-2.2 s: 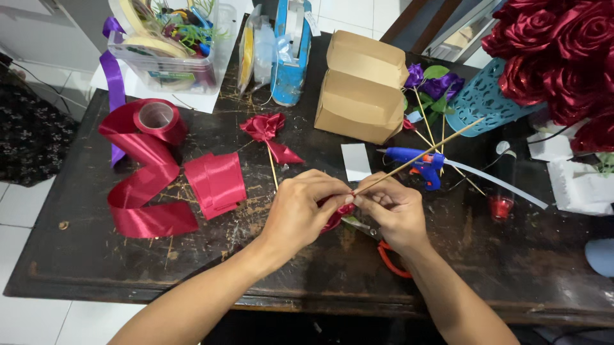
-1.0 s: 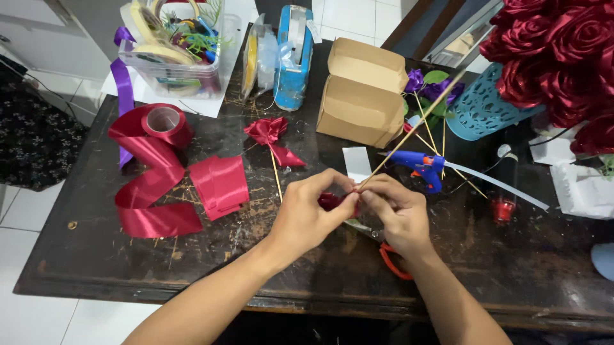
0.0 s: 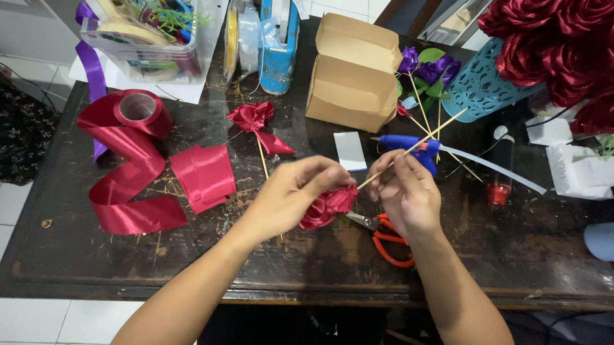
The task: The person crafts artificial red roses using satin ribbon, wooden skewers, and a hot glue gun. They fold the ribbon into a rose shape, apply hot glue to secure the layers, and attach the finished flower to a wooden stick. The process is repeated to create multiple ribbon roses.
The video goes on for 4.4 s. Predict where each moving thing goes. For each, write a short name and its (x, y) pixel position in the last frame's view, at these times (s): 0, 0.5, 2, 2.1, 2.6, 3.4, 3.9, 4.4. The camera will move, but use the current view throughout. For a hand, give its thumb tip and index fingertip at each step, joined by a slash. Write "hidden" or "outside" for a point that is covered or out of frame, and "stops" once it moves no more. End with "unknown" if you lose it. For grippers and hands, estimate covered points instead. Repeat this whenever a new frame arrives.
wooden skewer with red ribbon rosebud: (393, 164) (383, 167) (362, 190) (359, 191) (368, 176) (410, 159) (371, 167) (307, 124)
red satin ribbon petal layer: hidden hidden (300, 192) (300, 192) (298, 177) (333, 207) (349, 206) (326, 162)
left hand: (339, 167)/(351, 176) (356, 214)/(358, 201) (303, 202)/(306, 189) (304, 197)/(307, 190) (293, 165)/(290, 169) (339, 175)/(331, 213) (359, 231)/(366, 213) (342, 173)/(342, 157)
right hand: (399, 155)/(379, 166) (384, 160)/(370, 175) (369, 181)/(337, 173) (361, 183)/(336, 170) (368, 180)/(358, 169) (415, 154)/(433, 152) (367, 168)/(383, 158) (335, 196)/(325, 197)

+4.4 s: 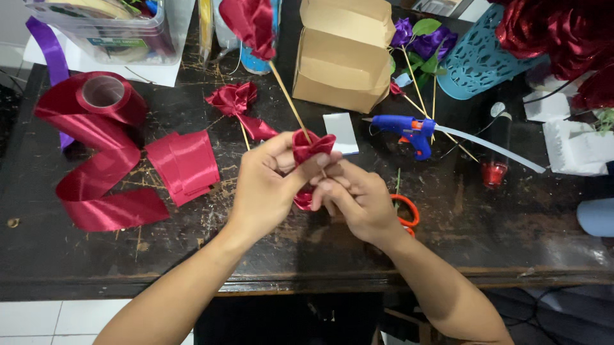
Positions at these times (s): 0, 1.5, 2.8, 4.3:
wooden skewer with red ribbon rosebud: (291, 105) (369, 158) (396, 145) (302, 113)
red satin ribbon petal layer: (313, 147) (290, 188) (318, 187) (313, 181)
left hand: (330, 159)/(330, 141) (300, 157)/(299, 120) (333, 179)/(333, 181) (313, 148)/(306, 138)
right hand: (324, 183)/(313, 184) (422, 142)/(409, 145) (378, 149)/(368, 158) (404, 151)/(409, 138)

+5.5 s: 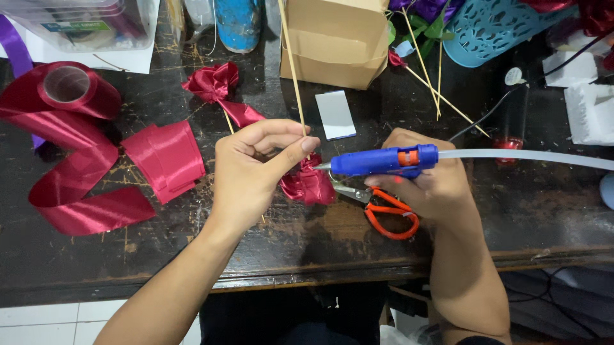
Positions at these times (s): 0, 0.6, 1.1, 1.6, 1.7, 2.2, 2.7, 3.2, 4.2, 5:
wooden skewer with red ribbon rosebud: (297, 96) (291, 97) (287, 97) (286, 98) (286, 98) (280, 98) (277, 98) (275, 99) (336, 112) (438, 131)
red satin ribbon petal layer: (315, 180) (317, 181) (319, 180) (319, 179) (319, 180) (317, 177) (318, 176) (314, 175) (308, 190) (322, 162)
blue hot glue gun: (390, 161) (395, 161) (391, 159) (395, 160) (394, 159) (403, 157) (400, 159) (423, 119) (403, 106) (403, 106)
left hand: (315, 144)/(307, 131) (313, 144)/(305, 131) (310, 145)/(306, 131) (308, 144)/(305, 131) (308, 144)/(305, 131) (304, 141)/(302, 126) (304, 138)/(303, 124) (301, 138)/(297, 125) (325, 165)/(322, 153) (331, 179)/(325, 146)
right hand: (364, 179)/(386, 172) (368, 179)/(386, 170) (365, 177)/(383, 167) (367, 177)/(389, 170) (367, 177)/(387, 169) (377, 172)/(394, 169) (370, 177)/(390, 171) (404, 134)/(414, 122) (358, 170)/(359, 137) (399, 141)/(387, 143)

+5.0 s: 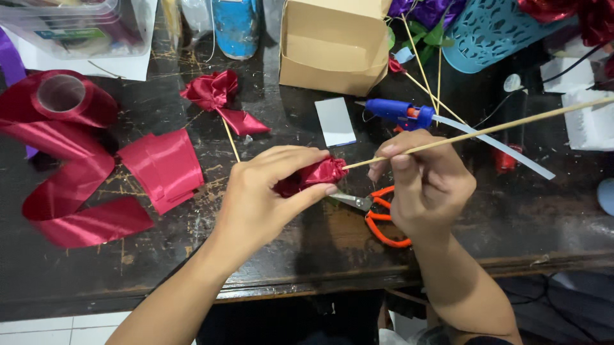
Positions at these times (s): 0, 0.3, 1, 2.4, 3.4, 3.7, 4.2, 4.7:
wooden skewer with red ribbon rosebud: (441, 143) (448, 149) (448, 150) (422, 119) (448, 174) (442, 192) (417, 172) (427, 174)
left hand: (333, 190)/(327, 157) (336, 191)/(331, 160) (341, 194)/(335, 162) (326, 180)/(325, 157) (325, 180)/(334, 164) (328, 183)/(328, 172) (325, 178)/(323, 172) (328, 176)/(331, 167)
right hand: (402, 153)/(390, 154) (400, 159)/(387, 159) (395, 160)/(383, 162) (338, 180)/(343, 168) (342, 178)/(346, 170) (332, 185)/(343, 173) (332, 183)/(337, 171) (331, 175)/(337, 167)

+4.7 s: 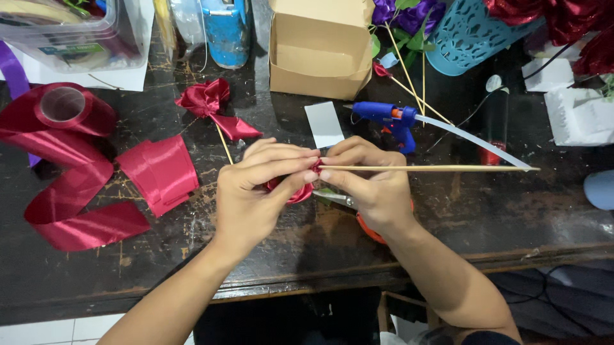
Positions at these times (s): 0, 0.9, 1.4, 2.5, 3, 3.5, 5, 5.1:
wooden skewer with red ribbon rosebud: (408, 169) (419, 160) (405, 150) (393, 113) (396, 116) (395, 111) (382, 108) (383, 106)
red satin ribbon petal layer: (315, 169) (322, 154) (316, 159) (314, 168) (310, 170) (312, 168) (309, 174) (308, 172)
left hand: (314, 174)/(317, 165) (322, 159)/(317, 157) (315, 162)/(315, 153) (316, 162)/(315, 157) (319, 163)/(314, 158) (317, 162)/(311, 157) stops
right hand: (319, 174)/(324, 166) (326, 161)/(331, 151) (317, 164)/(322, 154) (325, 164)/(328, 161) (330, 165)/(332, 161) (331, 166)/(332, 162) (324, 167)/(326, 167) (323, 165)/(325, 166)

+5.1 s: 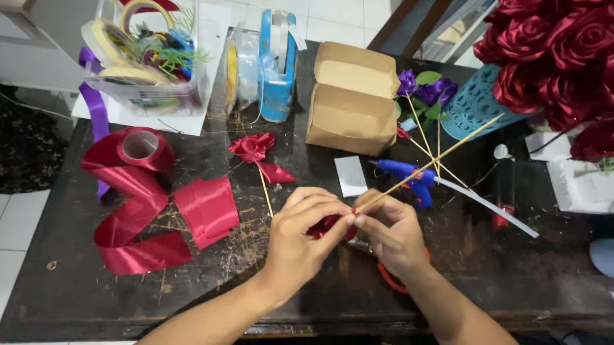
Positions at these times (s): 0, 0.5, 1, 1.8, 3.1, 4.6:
wooden skewer with red ribbon rosebud: (413, 176) (415, 179) (423, 183) (427, 186) (427, 190) (421, 196)
left hand: (354, 215)/(350, 215) (352, 216)/(351, 215) (352, 216)/(351, 215) (354, 218)/(353, 215) (352, 217)/(351, 216) (352, 219)/(334, 230)

